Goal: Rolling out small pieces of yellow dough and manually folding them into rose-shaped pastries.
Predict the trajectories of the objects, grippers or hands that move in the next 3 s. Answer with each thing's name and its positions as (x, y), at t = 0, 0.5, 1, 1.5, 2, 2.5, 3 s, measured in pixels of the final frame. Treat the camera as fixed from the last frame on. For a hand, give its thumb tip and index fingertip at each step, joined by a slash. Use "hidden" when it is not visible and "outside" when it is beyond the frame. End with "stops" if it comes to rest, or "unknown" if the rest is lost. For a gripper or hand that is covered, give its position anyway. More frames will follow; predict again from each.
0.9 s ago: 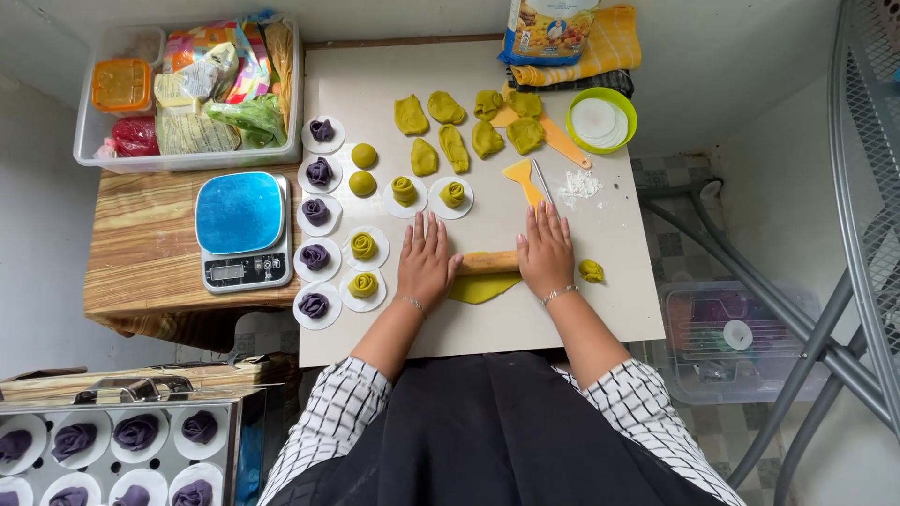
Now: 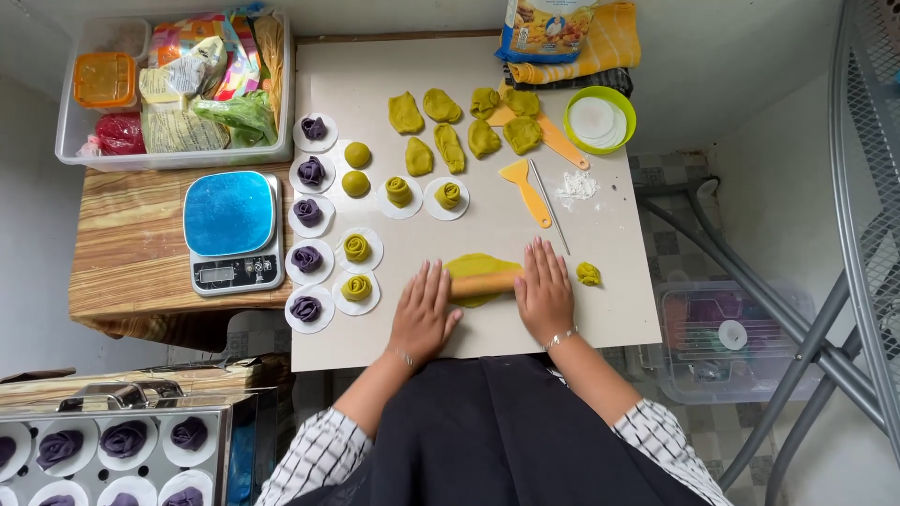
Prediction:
wooden rolling pin: (484, 284) (481, 261) (481, 276) (482, 283) (479, 260) (481, 278) (482, 280)
left hand: (462, 312)/(447, 272) (458, 262)/(438, 234) (461, 294)/(445, 255) (463, 317)/(448, 274) (459, 263)/(442, 231) (458, 311)/(447, 271) (458, 313)/(446, 274)
right hand: (517, 279)/(526, 248) (509, 233)/(521, 205) (515, 264)/(525, 235) (518, 282)/(522, 252) (510, 233)/(520, 208) (513, 274)/(521, 244) (511, 280)/(519, 253)

